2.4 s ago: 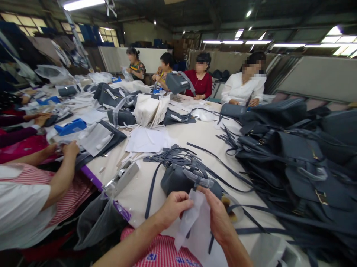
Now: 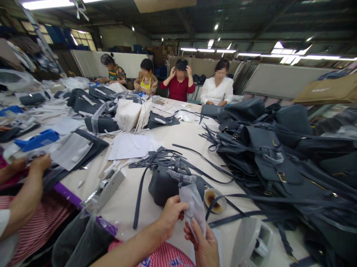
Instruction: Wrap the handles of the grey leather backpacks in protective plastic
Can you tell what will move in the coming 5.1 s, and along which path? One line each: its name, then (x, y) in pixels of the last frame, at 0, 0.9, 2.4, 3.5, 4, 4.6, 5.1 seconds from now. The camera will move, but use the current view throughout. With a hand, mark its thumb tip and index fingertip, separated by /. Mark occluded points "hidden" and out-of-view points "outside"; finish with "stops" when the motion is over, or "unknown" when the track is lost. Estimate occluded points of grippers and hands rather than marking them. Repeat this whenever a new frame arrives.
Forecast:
translucent white wrapping sheet: (193, 209) (171, 216) (171, 209) (171, 201) (170, 200) (174, 199) (172, 198)
left hand: (190, 205)/(189, 204) (179, 198)/(177, 199) (176, 195)/(174, 198) (179, 192)/(175, 192) (178, 190)/(174, 191) (170, 196)/(175, 201) (169, 198)/(176, 192)

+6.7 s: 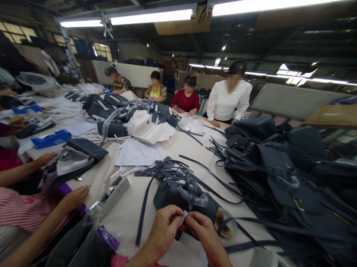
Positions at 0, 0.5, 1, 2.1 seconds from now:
translucent white wrapping sheet: (183, 218) (182, 217) (182, 221) (175, 236)
left hand: (181, 219)/(187, 221) (182, 215)/(176, 214) (184, 218)/(178, 218) (184, 222)/(177, 219)
right hand: (185, 215)/(185, 225) (185, 212)/(184, 205) (186, 215)/(185, 205) (186, 216)/(189, 209)

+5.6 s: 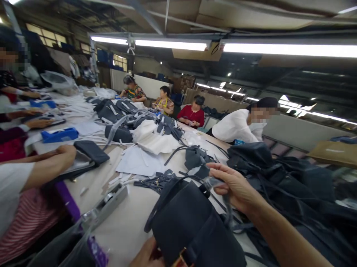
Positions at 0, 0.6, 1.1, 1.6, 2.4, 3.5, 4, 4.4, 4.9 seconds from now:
small grey leather backpack: (192, 226) (178, 265) (174, 257) (183, 241) (182, 242) (181, 244) (177, 242) (178, 222) (176, 223)
right hand: (210, 171)/(210, 167) (181, 193)/(182, 191) (185, 198)/(184, 194) outside (195, 252)/(185, 247) (195, 253)/(186, 250) (205, 224)/(198, 218) (201, 196)/(189, 191) (184, 241)/(184, 244)

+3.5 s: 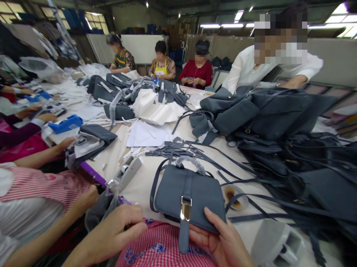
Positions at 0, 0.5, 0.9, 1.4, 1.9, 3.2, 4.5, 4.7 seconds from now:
small grey leather backpack: (190, 197) (185, 197) (187, 180) (185, 182) (185, 180) (189, 183) (189, 185) (188, 185)
left hand: (143, 217)/(141, 231) (168, 214)/(170, 204) (181, 213)/(179, 217) (180, 184)/(182, 185) (177, 196)/(179, 194) (147, 189)/(152, 186) (216, 204)/(226, 200) (216, 203)/(220, 194)
right hand: (202, 204)/(196, 201) (212, 180)/(204, 176) (206, 156)/(194, 153) (193, 194)/(194, 196) (193, 189)/(190, 193) (180, 212)/(176, 205) (227, 204)/(224, 210) (227, 205)/(224, 212)

